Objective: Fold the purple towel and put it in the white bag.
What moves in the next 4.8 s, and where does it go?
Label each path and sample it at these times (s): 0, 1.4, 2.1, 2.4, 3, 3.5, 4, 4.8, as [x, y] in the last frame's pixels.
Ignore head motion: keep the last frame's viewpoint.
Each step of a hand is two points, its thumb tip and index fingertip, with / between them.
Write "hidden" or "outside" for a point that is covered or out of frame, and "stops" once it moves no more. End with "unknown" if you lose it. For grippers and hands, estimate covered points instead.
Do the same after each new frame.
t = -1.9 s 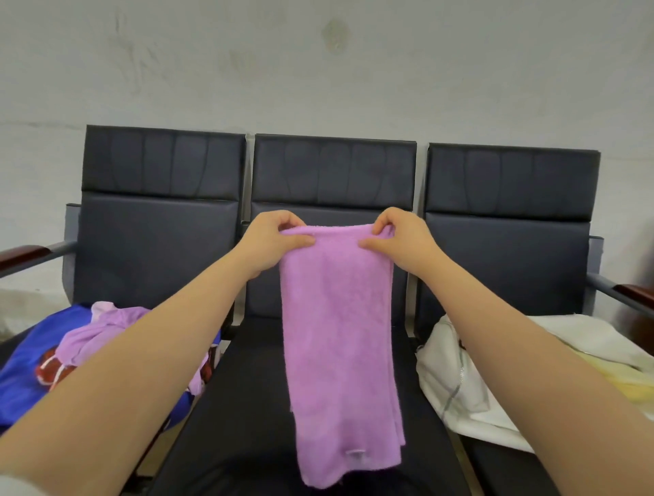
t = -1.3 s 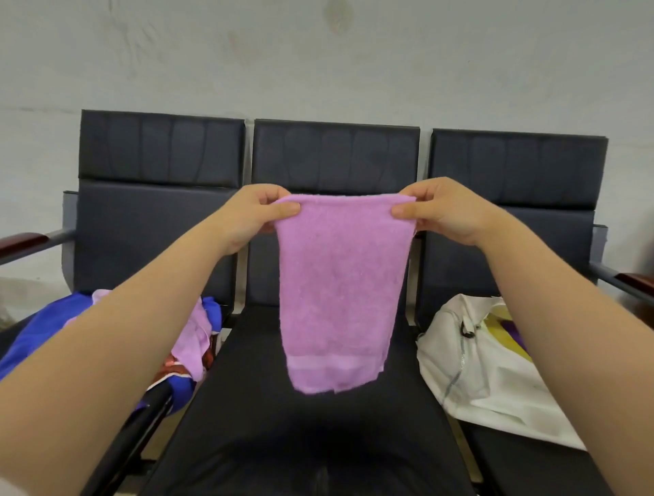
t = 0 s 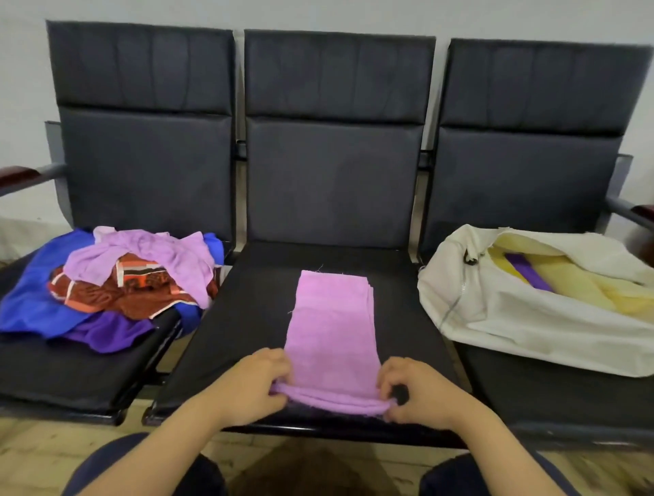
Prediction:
purple towel: [332, 343] [327, 340] [326, 335] [327, 349] [327, 347] [328, 358] [332, 352] [414, 279]
left hand: [288, 395]/[285, 396] [294, 338]/[290, 338] [288, 354]/[293, 346] [290, 337]/[282, 348] [295, 364]/[295, 343] [292, 332]/[275, 356] [305, 336]/[299, 363] [418, 278]/[398, 267]
right hand: [385, 418]/[387, 411] [372, 349]/[373, 349] [362, 360]/[357, 358] [362, 338]/[365, 341] [363, 365]/[359, 346] [359, 348]/[371, 352] [351, 345]/[365, 361] [409, 273]/[408, 283]

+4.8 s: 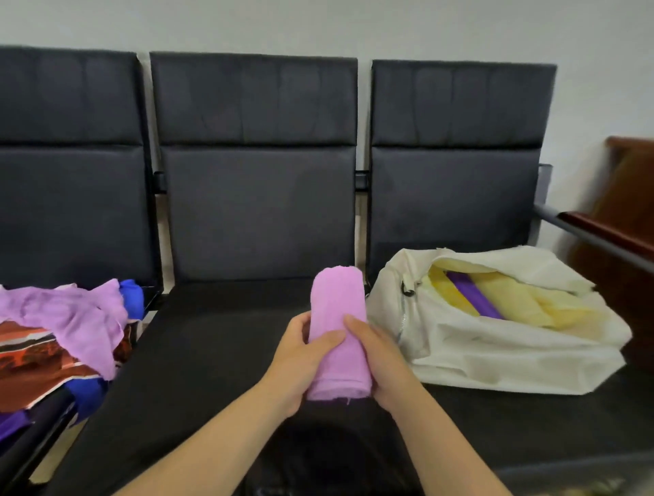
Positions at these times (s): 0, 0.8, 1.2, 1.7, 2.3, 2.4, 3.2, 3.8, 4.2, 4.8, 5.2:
purple towel: [339, 329] [533, 306] [462, 283] [452, 292] [454, 285] stops
purple towel: [66, 317] [66, 317] [66, 317] [66, 317] [66, 317] [66, 317] [1, 314] [8, 306] [128, 363] [195, 381] [196, 380]
left hand: [345, 326]/[326, 311] [443, 279]/[440, 261] [438, 290]/[444, 243] [457, 309]/[448, 249] [426, 271]/[424, 244] [397, 268]/[395, 241] [59, 378]/[70, 354] [80, 341]/[57, 316] [217, 356]/[220, 351] [241, 363]/[242, 371] [196, 348]/[167, 383]
right hand: [338, 318]/[341, 327] [493, 295]/[495, 305] [469, 262]/[464, 258] [456, 272]/[456, 272] [418, 247]/[416, 246] [388, 243]/[388, 247] [87, 370]/[81, 350] [166, 266]/[162, 258] [328, 258]/[316, 256] [297, 383]/[307, 371] [267, 405]/[288, 402]

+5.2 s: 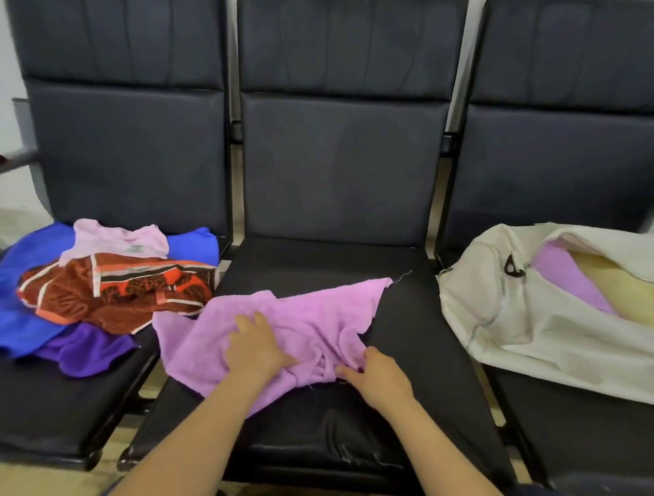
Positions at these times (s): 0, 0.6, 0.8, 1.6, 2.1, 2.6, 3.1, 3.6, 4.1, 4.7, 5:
purple towel: [281, 332] [316, 321] [310, 334] [308, 331] [383, 296] [379, 254] [354, 287] [358, 285] [376, 261] [387, 233] [361, 292]
left hand: [280, 302]/[250, 330] [269, 294]/[268, 285] [295, 325]/[292, 334] [312, 323]/[314, 328] [242, 196]/[246, 205] [219, 160]/[226, 159] [248, 113]/[253, 108] [242, 122]/[250, 116] [216, 116]/[226, 116] [202, 105]/[218, 99] [243, 151]/[251, 148]
right hand: [342, 366]/[360, 365] [407, 298]/[424, 276] [361, 347]/[367, 346] [345, 353]/[348, 341] [463, 187]/[464, 183] [550, 108]/[533, 91] [503, 221]/[515, 216] [507, 180]/[500, 187] [520, 157]/[537, 161] [551, 94]/[532, 105] [484, 150]/[494, 169]

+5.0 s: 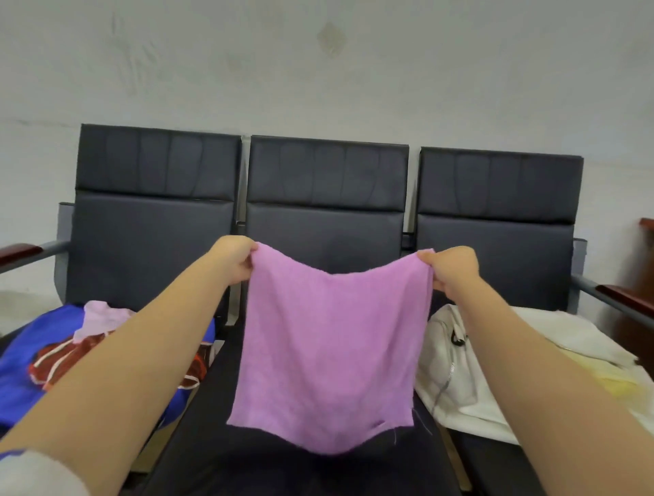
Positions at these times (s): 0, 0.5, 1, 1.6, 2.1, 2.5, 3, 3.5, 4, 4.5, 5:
purple towel: [332, 348] [330, 309] [348, 330] [338, 275] [347, 339] [334, 285] [324, 433] [325, 430] [326, 429] [327, 445] [327, 436]
left hand: [253, 253]/[259, 251] [327, 248]/[352, 222] [321, 268]/[314, 266] [303, 215]/[304, 208] [307, 231]/[306, 231] [299, 256]/[302, 251] outside [276, 442]/[275, 449] [289, 489]/[295, 467] [283, 443]/[275, 439] [285, 458]/[286, 447]
right hand: [417, 254]/[425, 265] [341, 213]/[339, 223] [370, 216]/[355, 211] [399, 220]/[392, 215] [400, 233]/[400, 233] [391, 259]/[385, 256] outside [372, 454]/[374, 466] outside/[355, 474] [367, 457]/[373, 455] [370, 458]/[366, 449]

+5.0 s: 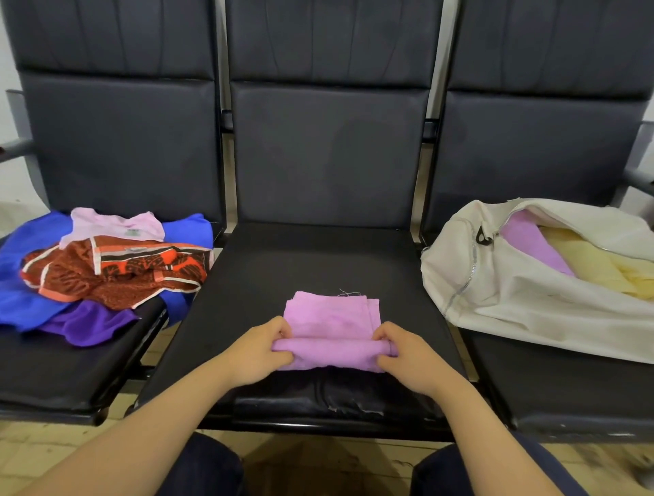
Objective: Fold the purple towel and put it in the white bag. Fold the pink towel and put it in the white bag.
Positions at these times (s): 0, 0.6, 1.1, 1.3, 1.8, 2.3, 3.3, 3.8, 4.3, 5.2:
purple towel: [332, 335] [331, 341] [329, 347] [329, 346] [329, 346] [335, 321] outside [596, 246] [566, 254] [572, 240]
left hand: [290, 355]/[290, 344] [304, 360]/[302, 333] [284, 330]/[287, 338] [285, 323]/[269, 337] [302, 320]/[296, 344] [345, 316]/[334, 319] [559, 222]/[558, 223] [548, 192]/[561, 183] [556, 195]/[558, 189] [362, 196]/[366, 182]
right hand: [377, 355]/[373, 347] [358, 355]/[362, 337] [373, 335]/[377, 335] [368, 334]/[378, 343] [345, 350]/[363, 363] [337, 353]/[340, 342] [649, 222]/[629, 242] [583, 222]/[575, 218] [558, 224]/[558, 230] [365, 197]/[366, 200]

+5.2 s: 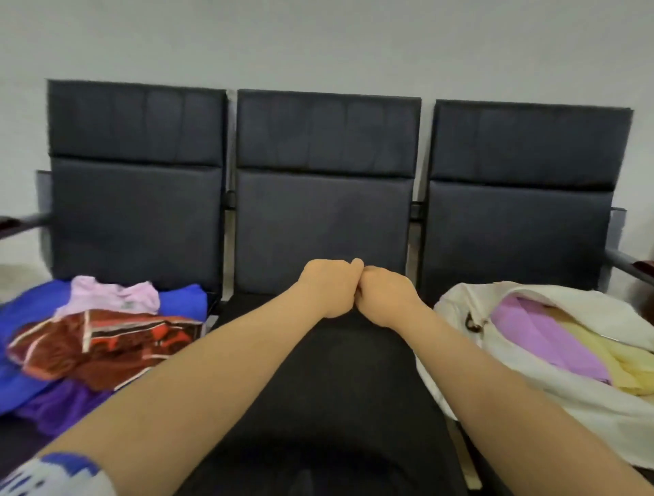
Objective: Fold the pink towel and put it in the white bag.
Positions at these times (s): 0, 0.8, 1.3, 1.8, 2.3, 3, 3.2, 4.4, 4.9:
pink towel: [108, 298] [108, 298] [108, 298] [109, 300] [168, 280] [251, 364] [302, 365] [306, 403] [314, 382]
left hand: [351, 283]/[355, 269] [122, 325]/[114, 324] [134, 319]/[124, 308] [117, 315]/[122, 315] [166, 229]/[169, 239] [302, 305]/[304, 282] [266, 352]/[267, 344] [303, 316]/[305, 315] [310, 324]/[321, 319]
right hand: [354, 285]/[356, 286] [147, 351]/[149, 328] [131, 358]/[138, 331] [134, 375]/[136, 336] [130, 292]/[176, 263] [290, 314]/[288, 320] [339, 305]/[327, 309] [315, 318]/[328, 323] [305, 322]/[302, 330]

